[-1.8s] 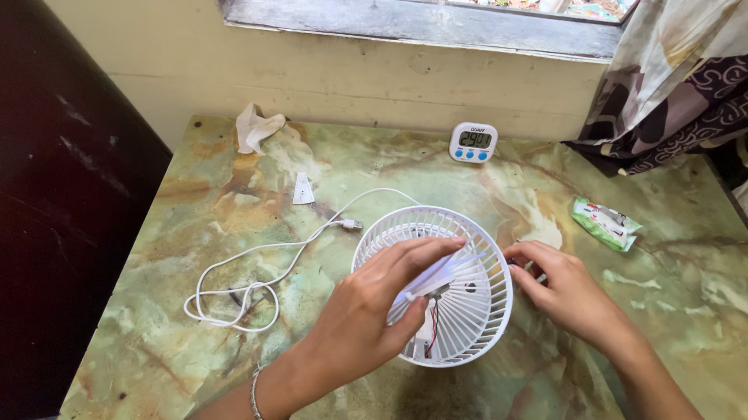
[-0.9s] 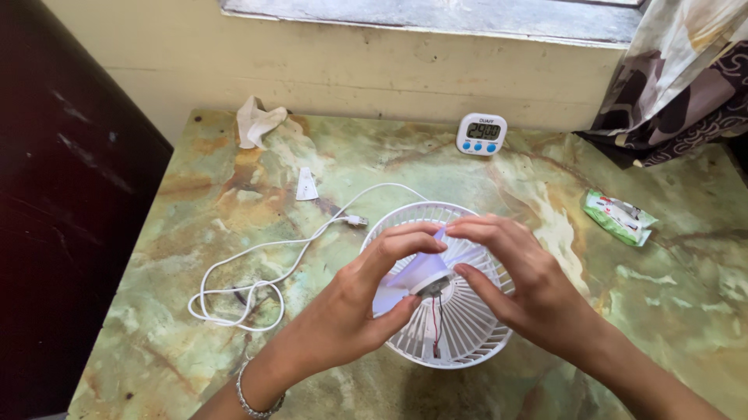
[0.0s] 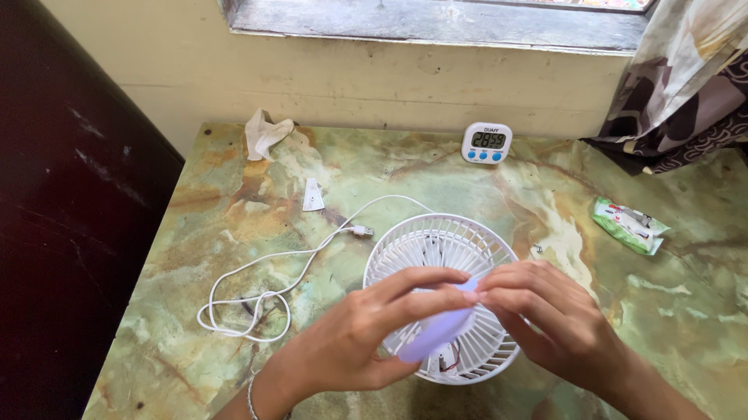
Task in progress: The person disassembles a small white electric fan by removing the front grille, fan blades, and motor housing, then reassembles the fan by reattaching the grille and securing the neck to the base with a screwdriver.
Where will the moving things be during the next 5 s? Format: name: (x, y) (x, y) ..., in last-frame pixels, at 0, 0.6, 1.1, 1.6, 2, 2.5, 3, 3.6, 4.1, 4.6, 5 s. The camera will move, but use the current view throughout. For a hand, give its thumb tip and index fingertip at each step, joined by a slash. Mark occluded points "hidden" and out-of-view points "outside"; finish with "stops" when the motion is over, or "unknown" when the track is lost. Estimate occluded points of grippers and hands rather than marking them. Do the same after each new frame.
translucent purple three-blade fan propeller: (441, 322) (470, 315) (445, 282) (448, 287) (445, 286) (434, 288) stops
small motor in white housing: (446, 316) (463, 332) (453, 311) (448, 298) (445, 300) (439, 304) stops
left hand: (428, 353)/(467, 297) (441, 339)/(466, 299) (424, 295)/(433, 255) (419, 297)/(417, 241) (418, 311)/(417, 282) (420, 309)/(413, 282) (420, 307)/(412, 283) (421, 309)/(411, 287) stops
right hand: (489, 304)/(488, 292) (503, 326)/(499, 314) (448, 293)/(442, 265) (451, 247)/(448, 224) (445, 263)/(431, 225) (467, 326)/(461, 300) (467, 328)/(457, 310) (477, 333)/(463, 311) (479, 337)/(457, 311) (469, 338)/(448, 307) (479, 344)/(460, 316)

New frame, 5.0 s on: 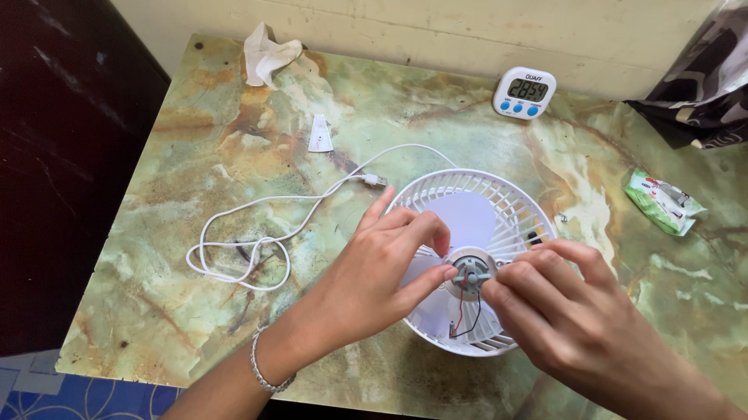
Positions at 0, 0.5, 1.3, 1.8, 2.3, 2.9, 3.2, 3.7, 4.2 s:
left hand: (451, 272)/(440, 249) (451, 272)/(439, 250) (456, 293)/(459, 242) (458, 300)/(463, 248) (456, 299)/(455, 249) (460, 299)/(494, 237) (464, 297)/(490, 243) (465, 301)/(491, 244) (464, 300)/(496, 253)
right hand: (508, 316)/(494, 285) (490, 310)/(492, 283) (488, 315)/(500, 304) (475, 318)/(488, 310) (488, 319)/(501, 308) (482, 308)/(498, 304) (481, 308)/(496, 304) (494, 305)/(505, 294) (502, 305)/(508, 288)

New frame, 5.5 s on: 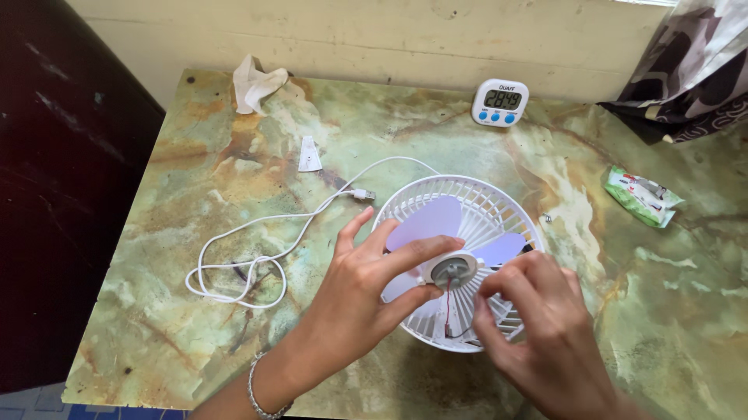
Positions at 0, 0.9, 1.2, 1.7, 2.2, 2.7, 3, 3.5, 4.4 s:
translucent purple three-blade fan propeller: (444, 243) (445, 248) (441, 248) (446, 247) (452, 246) (451, 247) (453, 246) (454, 255) (447, 245)
small motor in white housing: (450, 270) (459, 273) (455, 272) (461, 271) (464, 275) (464, 273) (466, 272) (470, 278) (464, 270)
left hand: (436, 297)/(456, 244) (448, 300)/(461, 242) (442, 302)/(456, 237) (441, 301)/(456, 248) (440, 304)/(461, 253) (443, 301)/(459, 252) (443, 300)/(459, 251) (439, 302)/(466, 260) (445, 304)/(458, 250)
right hand: (482, 304)/(488, 294) (454, 299)/(478, 279) (457, 300)/(479, 289) (454, 305)/(467, 293) (455, 303)/(463, 299) (462, 298)/(471, 295) (472, 292)/(483, 288) (474, 294)/(486, 292) (466, 296)/(473, 293)

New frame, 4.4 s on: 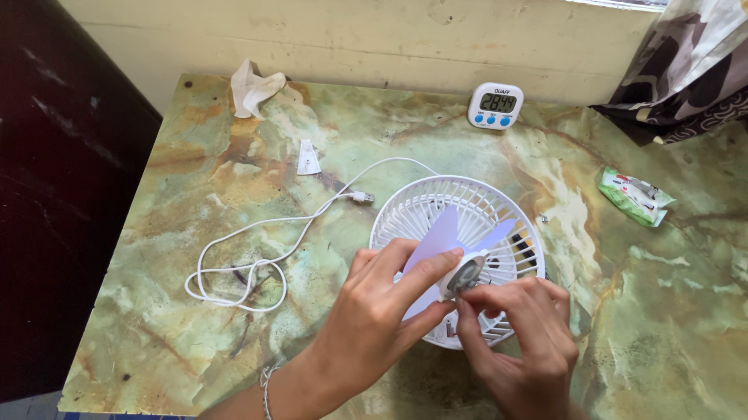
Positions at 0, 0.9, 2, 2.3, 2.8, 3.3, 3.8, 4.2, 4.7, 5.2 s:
translucent purple three-blade fan propeller: (446, 250) (446, 253) (446, 252) (443, 251) (431, 223) (429, 213) (425, 197) (446, 171) (436, 180) (435, 225)
small motor in white housing: (464, 274) (463, 276) (464, 274) (461, 272) (441, 240) (430, 225) (427, 207) (439, 190) (425, 207) (412, 210)
left hand: (445, 308)/(457, 254) (447, 309)/(457, 253) (444, 308)/(455, 255) (445, 306)/(451, 252) (424, 269)/(421, 216) (414, 255)/(408, 200) (385, 216)/(370, 151) (403, 208)/(386, 154) (428, 214)/(425, 161) (423, 261)/(421, 197)
right hand: (465, 300)/(473, 297) (463, 297)/(475, 293) (472, 297)/(481, 293) (459, 317)/(470, 314) (494, 299)/(495, 285) (519, 224)/(556, 176) (464, 200)/(450, 178) (481, 194)/(489, 167) (482, 229)/(484, 192) (489, 224)/(524, 138)

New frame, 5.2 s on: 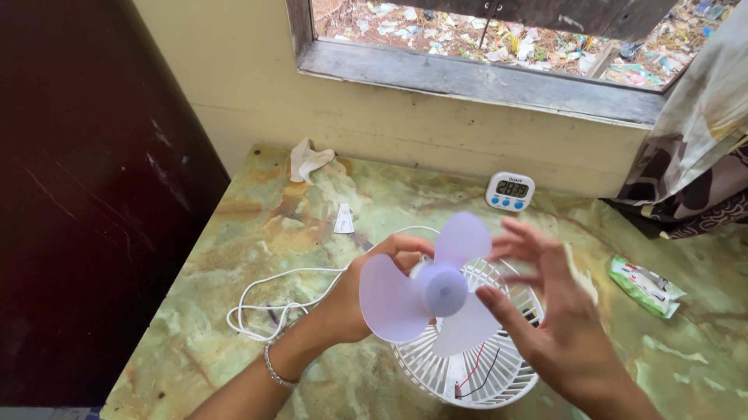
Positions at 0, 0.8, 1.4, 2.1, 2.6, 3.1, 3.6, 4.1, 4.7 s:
translucent purple three-blade fan propeller: (441, 289) (425, 268) (413, 255) (411, 246) (413, 259) (416, 262) (407, 253) (411, 255) (410, 261)
small motor in white housing: (422, 275) (403, 266) (393, 255) (393, 258) (392, 259) (391, 258) (390, 257) (390, 255) (405, 266)
left hand: (429, 320)/(430, 265) (417, 300)/(413, 234) (411, 282)/(398, 218) (415, 277)/(397, 224) (402, 279)/(395, 222) (418, 298)/(406, 241) (413, 286)/(393, 228) (409, 281)/(392, 238) (409, 291)/(396, 215)
right hand: (484, 292)/(512, 224) (489, 315)/(508, 243) (496, 304)/(502, 260) (519, 284)/(522, 234) (491, 279)/(509, 208) (472, 295)/(492, 210) (543, 289)/(535, 247) (515, 300)/(508, 249) (508, 299)/(506, 255)

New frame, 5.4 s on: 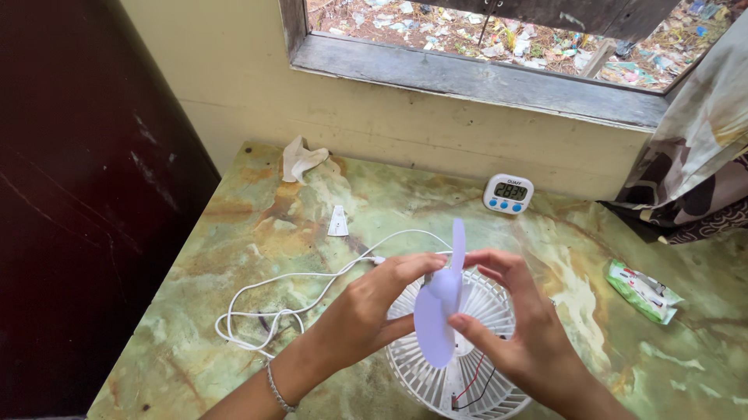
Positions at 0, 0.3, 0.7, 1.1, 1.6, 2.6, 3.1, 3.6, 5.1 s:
translucent purple three-blade fan propeller: (445, 294) (459, 295) (455, 299) (448, 316) (482, 295) (483, 281) (357, 213) (293, 214) (285, 220)
small motor in white housing: (430, 283) (437, 307) (430, 301) (419, 307) (343, 234) (340, 225) (272, 203) (234, 195) (249, 207)
left hand: (431, 321)/(435, 262) (437, 334)/(455, 274) (439, 340)/(433, 269) (427, 328)/(429, 270) (332, 225)/(355, 217) (316, 194)/(368, 216) (249, 176)/(292, 192) (208, 176)/(249, 182) (219, 187)/(267, 191)
right hand: (453, 316)/(473, 254) (466, 308)/(447, 269) (454, 326)/(442, 277) (438, 348)/(437, 296) (473, 314)/(486, 261) (503, 282)/(448, 257) (374, 207)/(333, 201) (292, 199)/(280, 190) (380, 296)/(342, 298)

